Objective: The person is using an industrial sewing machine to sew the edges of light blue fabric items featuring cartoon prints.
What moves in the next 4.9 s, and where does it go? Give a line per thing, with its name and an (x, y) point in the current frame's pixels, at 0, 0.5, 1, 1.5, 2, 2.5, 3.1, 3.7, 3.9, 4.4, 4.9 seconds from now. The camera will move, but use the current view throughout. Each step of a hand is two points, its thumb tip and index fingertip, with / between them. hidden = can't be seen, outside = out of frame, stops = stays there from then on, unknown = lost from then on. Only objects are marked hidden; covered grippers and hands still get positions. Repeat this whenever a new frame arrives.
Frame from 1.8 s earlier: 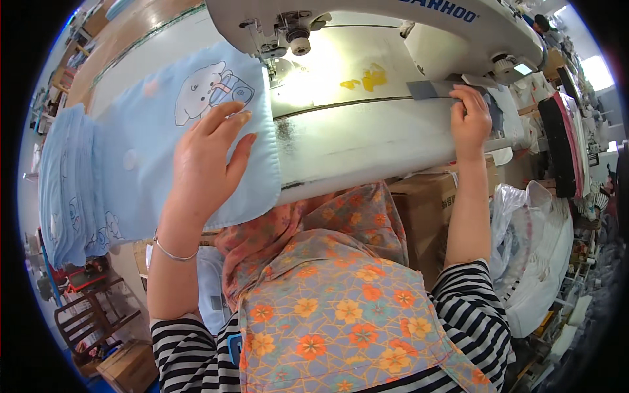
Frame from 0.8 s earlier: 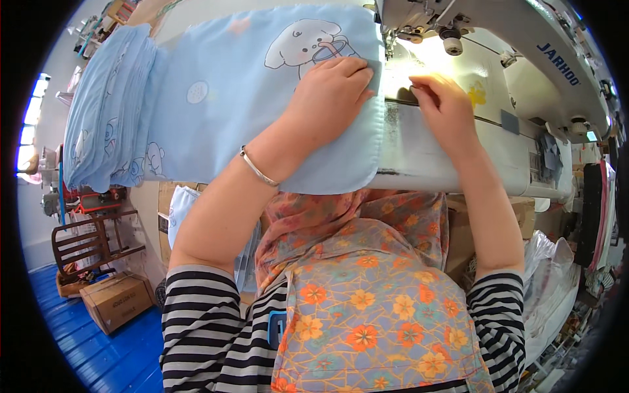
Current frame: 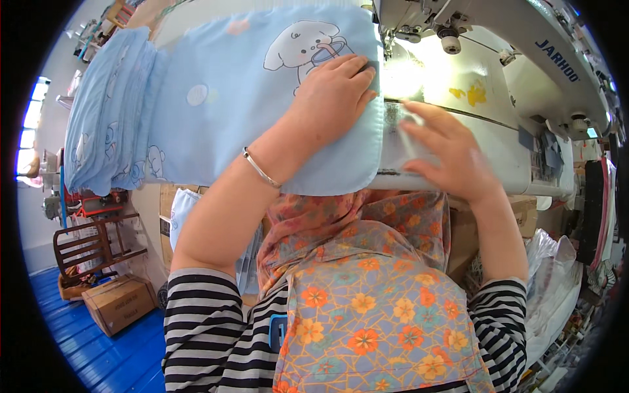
light blue cartoon-print cloth: (263, 103) (268, 93) (277, 87) (278, 86) (280, 76) (283, 70) (281, 64) (357, 168) (366, 174) (363, 168) (372, 174)
left hand: (370, 92)/(369, 70) (375, 88)/(375, 68) (381, 84)/(379, 67) (376, 83)/(377, 72) (365, 78)/(374, 65) (370, 66)/(377, 56) (361, 55)/(378, 46) (369, 81)/(376, 65) (373, 81)/(378, 66) (371, 71)/(378, 55) (373, 68)/(370, 50)
right hand: (415, 149)/(411, 121) (398, 113)/(386, 104) (405, 108)/(392, 100) (406, 110)/(395, 102) (409, 104)/(397, 94) (413, 101)/(398, 89) (348, 138)/(331, 118) (464, 162)/(452, 153) (469, 163)/(460, 149) (467, 157)/(461, 142) (493, 183)/(492, 166)

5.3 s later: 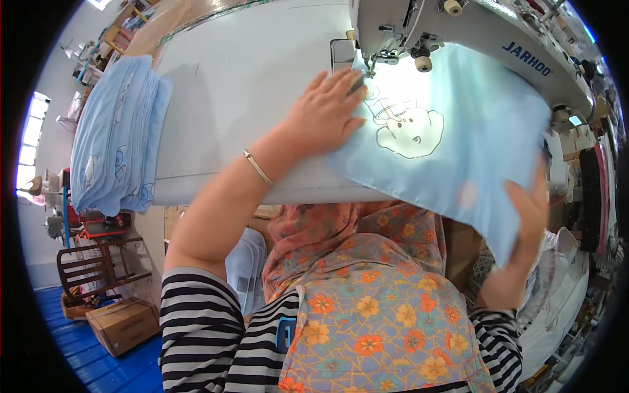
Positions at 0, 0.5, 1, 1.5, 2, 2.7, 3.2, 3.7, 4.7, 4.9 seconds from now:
light blue cartoon-print cloth: (447, 138) (428, 121) (427, 109) (428, 107) (421, 85) (338, 47) (331, 49) (328, 42) (303, 30) (267, 72)
small gray fabric patch: hidden hidden hidden hidden hidden hidden hidden hidden (349, 53) (263, 107)
left hand: (364, 118)/(365, 89) (375, 124)/(370, 96) (368, 104)/(366, 80) (367, 103)/(366, 79) (364, 98)/(362, 78) (360, 100)/(359, 81) (366, 103)/(361, 79) (358, 86)/(361, 69) (324, 56)/(329, 49) (243, 114)/(250, 107)
right hand: (519, 186)/(519, 141) (457, 189)/(444, 165) (457, 169)/(446, 149) (459, 167)/(447, 149) (471, 127)/(458, 111) (435, 104)/(415, 89) (439, 94)/(424, 77) (433, 90)/(426, 77) (435, 91)/(430, 80) (441, 92)/(434, 82)

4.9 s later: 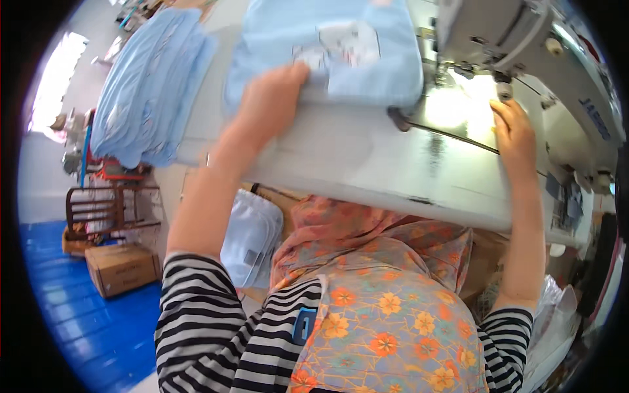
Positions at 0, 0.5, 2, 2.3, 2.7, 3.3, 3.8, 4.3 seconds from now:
light blue cartoon-print cloth: (324, 47) (231, 216) (265, 248) stops
light blue cartoon-print cloth: (138, 84) hidden (256, 70) (321, 105) (312, 104) (307, 111) (310, 108) (317, 100)
small gray fabric patch: (314, 84) hidden hidden (259, 264) (259, 264) hidden hidden hidden
small gray fabric patch: (552, 185) (552, 185) (552, 185) (551, 179) (428, 106) (420, 102) (421, 107) (433, 99)
left hand: (290, 86)/(299, 80) (236, 273)/(234, 260) (263, 149)/(285, 111) (374, 192)/(392, 170) (401, 103)/(401, 82) (412, 113)/(414, 92) (411, 116)/(416, 96) (419, 116)/(423, 98)
right hand: (499, 115)/(494, 102) (515, 105)/(507, 90) (522, 177)/(523, 163) (550, 186)/(552, 175) (430, 112)/(431, 83) (463, 135)/(460, 120) (433, 168)/(430, 141) (435, 144)/(429, 133)

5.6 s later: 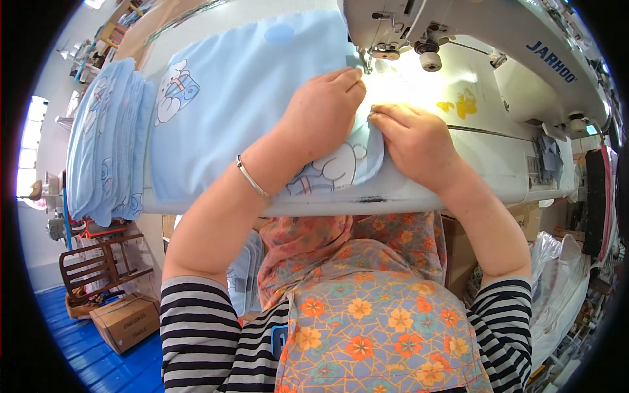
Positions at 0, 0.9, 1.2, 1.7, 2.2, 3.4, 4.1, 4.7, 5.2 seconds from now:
light blue cartoon-print cloth: (258, 110) (260, 96) (253, 97) (330, 187) (350, 200) (434, 121) (428, 108) (431, 103) (425, 96)
left hand: (349, 104)/(359, 88) (349, 86)/(357, 75) (345, 82)/(356, 72) (348, 98)/(354, 82) (355, 91)/(358, 78) (368, 124)/(368, 99) (356, 97)/(359, 76) stops
right hand: (387, 131)/(375, 119) (388, 128)/(375, 117) (358, 151)/(347, 143) (436, 194)/(421, 184) (463, 177)/(451, 165) (470, 163)/(464, 116) (465, 174)/(451, 155) (464, 166)/(452, 146) (467, 151)/(455, 137)

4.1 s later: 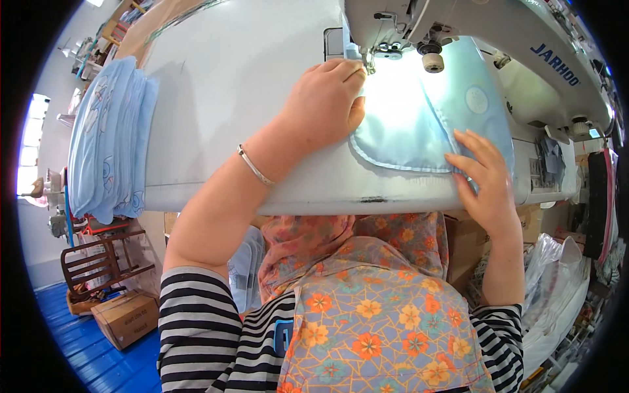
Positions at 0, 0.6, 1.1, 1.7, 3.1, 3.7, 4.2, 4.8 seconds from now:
light blue cartoon-print cloth: (430, 108) (433, 102) (427, 95) (337, 45) (310, 24) (238, 134) (210, 263) (208, 262)
small gray fabric patch: hidden hidden hidden hidden hidden (226, 182) (227, 293) (236, 287)
left hand: (358, 96)/(362, 75) (358, 93)/(363, 70) (358, 91)/(360, 71) (358, 105)/(357, 79) (326, 65)/(344, 54) (213, 184)/(219, 160) (228, 297)/(223, 288) (246, 268)/(230, 257)
right hand: (466, 175)/(453, 155) (466, 167)/(454, 147) (469, 151)/(458, 137) (441, 96)/(419, 78) (439, 88)/(426, 73) (444, 87)/(431, 74) (453, 74)/(443, 62) (461, 86)/(452, 76)

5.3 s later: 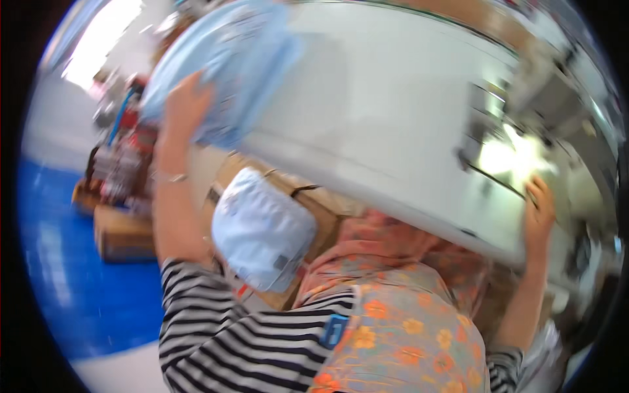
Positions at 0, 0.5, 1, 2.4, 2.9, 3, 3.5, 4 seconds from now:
light blue cartoon-print cloth: (211, 64) (251, 14) (439, 144) (376, 131) (384, 130) stops
small gray fabric patch: hidden hidden (574, 229) (465, 149) (467, 150) (467, 144) stops
left hand: (210, 85)/(199, 73) (187, 77)/(194, 57) (418, 212)/(437, 192) (461, 132)/(465, 128) (449, 145)/(458, 138) (450, 152)/(459, 143) (456, 153)/(468, 142) (456, 153)/(468, 140)
right hand: (532, 197)/(529, 184) (574, 246)/(578, 239) (580, 231)/(584, 226) (572, 230)/(578, 218) (465, 184)/(470, 161) (465, 187)/(469, 165) (463, 210)/(466, 185) (468, 190)/(465, 176)

